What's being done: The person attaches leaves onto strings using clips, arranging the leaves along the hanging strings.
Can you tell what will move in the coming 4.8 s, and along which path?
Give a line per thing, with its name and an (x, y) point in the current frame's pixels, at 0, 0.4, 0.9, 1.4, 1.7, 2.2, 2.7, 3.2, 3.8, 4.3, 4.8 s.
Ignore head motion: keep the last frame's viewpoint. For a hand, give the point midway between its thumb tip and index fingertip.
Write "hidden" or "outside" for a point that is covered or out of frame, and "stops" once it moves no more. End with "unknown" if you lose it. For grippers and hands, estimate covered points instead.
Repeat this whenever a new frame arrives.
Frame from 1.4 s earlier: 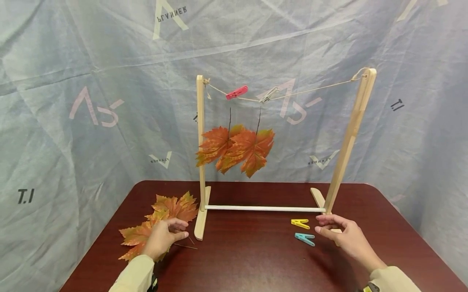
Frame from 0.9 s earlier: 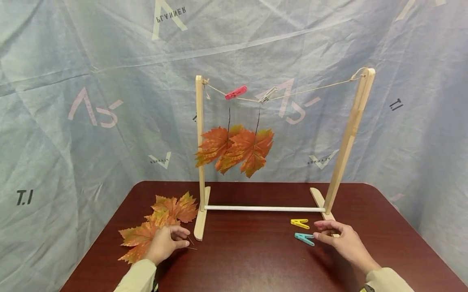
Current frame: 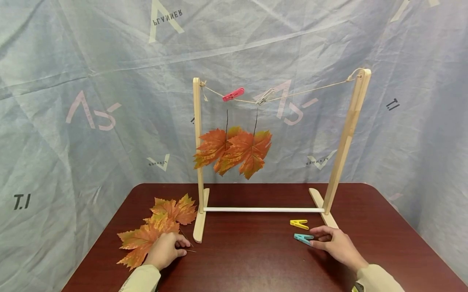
orange maple leaf: (140, 243) (141, 242) (141, 243) (138, 246) (136, 248) (142, 243) (169, 246) (190, 249) (216, 237) (232, 221) (247, 200)
light blue clothespin: (303, 238) (303, 238) (304, 238) (305, 234) (305, 231) (300, 223) (299, 210) (300, 201) (301, 186) (301, 174) (303, 158)
left hand: (197, 249) (198, 249) (197, 248) (201, 241) (201, 239) (207, 233) (218, 226) (228, 216) (246, 198) (259, 181) (273, 161)
right hand: (316, 236) (313, 238) (314, 240) (314, 236) (315, 232) (310, 223) (308, 207) (308, 195) (309, 184) (311, 173) (316, 155)

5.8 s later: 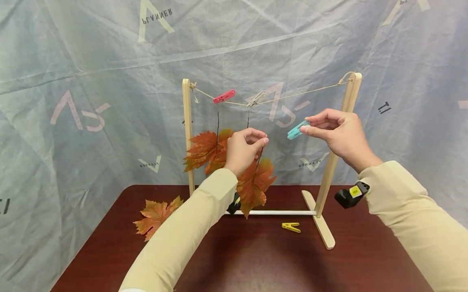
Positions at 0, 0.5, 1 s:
orange maple leaf: (254, 182) (266, 171) hidden
light blue clothespin: (298, 130) (298, 107) hidden
left hand: (276, 139) (285, 125) unknown
right hand: (310, 126) (311, 102) unknown

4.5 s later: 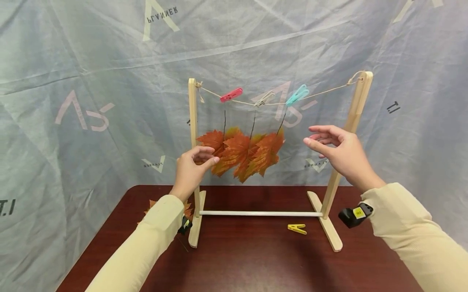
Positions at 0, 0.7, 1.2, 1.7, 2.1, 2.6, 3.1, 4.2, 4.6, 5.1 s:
orange maple leaf: (154, 207) (154, 207) (154, 207) (154, 207) (154, 207) (154, 207) (154, 207) (154, 207) (166, 218) (163, 227)
left hand: (226, 154) (205, 176) (196, 193) (189, 212) (186, 220) (188, 229) (189, 236) (191, 243) (191, 244) (201, 239)
right hand: (315, 135) (317, 163) (319, 180) (318, 194) (317, 205) (313, 214) (309, 220) (308, 224) (307, 227) (307, 230)

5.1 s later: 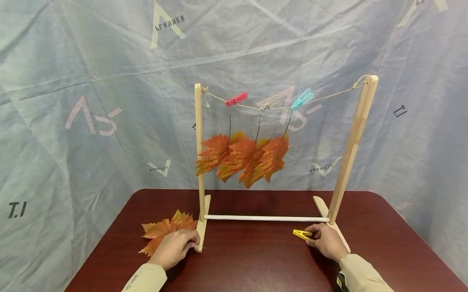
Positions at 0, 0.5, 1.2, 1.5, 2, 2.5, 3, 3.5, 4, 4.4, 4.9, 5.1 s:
orange maple leaf: (169, 230) (165, 236) (178, 257) (186, 260) (200, 254) (213, 247) (231, 235) (255, 223) (279, 211) (294, 197) (310, 177) (314, 171)
yellow clothespin: (302, 234) (304, 228) (304, 217) (300, 213) (300, 206) (299, 197) (300, 193) (309, 182) (325, 167) (333, 152) (339, 123) (341, 109)
left hand: (206, 243) (214, 239) (220, 235) (224, 229) (231, 216) (239, 207) (252, 196) (269, 183) (293, 172) (307, 155) (322, 136) (325, 129)
right hand: (313, 235) (314, 229) (314, 217) (311, 211) (310, 203) (310, 196) (312, 195) (322, 184) (338, 169) (347, 152) (352, 122) (354, 108)

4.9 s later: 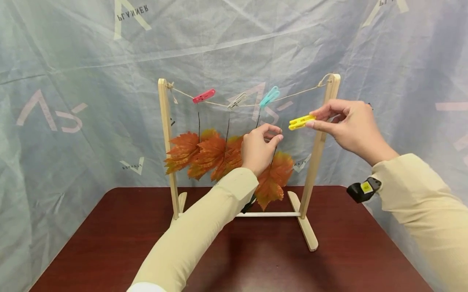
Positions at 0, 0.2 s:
yellow clothespin: (301, 122) (303, 108)
right hand: (317, 120) (318, 107)

